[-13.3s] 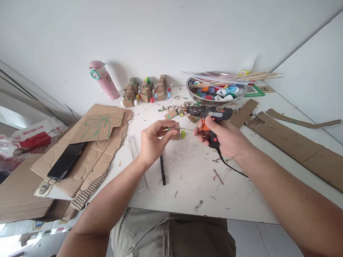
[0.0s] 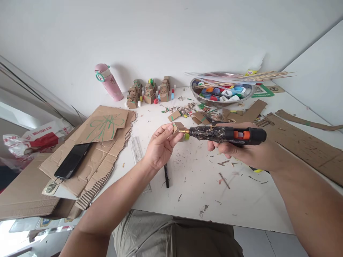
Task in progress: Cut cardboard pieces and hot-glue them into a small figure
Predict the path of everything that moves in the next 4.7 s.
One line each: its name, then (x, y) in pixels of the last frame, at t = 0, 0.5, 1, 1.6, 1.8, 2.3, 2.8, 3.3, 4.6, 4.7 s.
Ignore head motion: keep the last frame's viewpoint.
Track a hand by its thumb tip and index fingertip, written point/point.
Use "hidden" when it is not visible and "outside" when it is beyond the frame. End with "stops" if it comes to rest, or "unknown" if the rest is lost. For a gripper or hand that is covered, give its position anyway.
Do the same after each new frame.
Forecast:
black and orange hot glue gun: (226, 135) (212, 142) (206, 147) (206, 148) (208, 147) (208, 147) (208, 147) (218, 143) stops
left hand: (174, 125)/(168, 125) (173, 123)/(167, 127) (174, 123)/(167, 127) (173, 123)/(167, 127) (173, 122)/(167, 126) (173, 123)/(167, 126) (175, 122)/(168, 127) (184, 128)/(172, 128) (190, 133)/(177, 128) (190, 133)/(177, 128)
right hand: (216, 145)/(212, 148) (200, 153)/(214, 149) (192, 153)/(211, 153) (193, 151)/(210, 152) (193, 152)/(212, 152) (194, 150)/(212, 151) (194, 149)/(212, 151) (202, 150)/(219, 147) (206, 151)/(221, 146) (205, 151)/(222, 148)

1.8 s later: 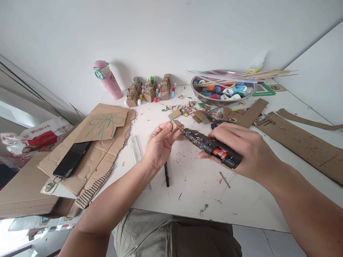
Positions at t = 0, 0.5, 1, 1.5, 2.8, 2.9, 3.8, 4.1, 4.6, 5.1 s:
black and orange hot glue gun: (210, 146) (210, 146) (210, 146) (220, 141) (221, 141) (221, 141) (226, 140) (225, 140) (217, 142) (217, 143)
left hand: (173, 121)/(167, 125) (173, 121)/(167, 125) (176, 120)/(169, 126) (185, 127)/(173, 127) (192, 131)/(178, 127) (192, 131)/(178, 127) (186, 129)/(175, 124) (185, 132)/(179, 126) (181, 134)/(182, 124) (178, 132)/(184, 126)
right hand: (195, 151)/(213, 151) (195, 149)/(213, 150) (196, 148)/(213, 150) (204, 149)/(221, 146) (208, 150)/(223, 145) (207, 150)/(224, 146) (212, 149)/(230, 145) (210, 149)/(226, 147) (204, 152)/(222, 149) (204, 152)/(226, 149)

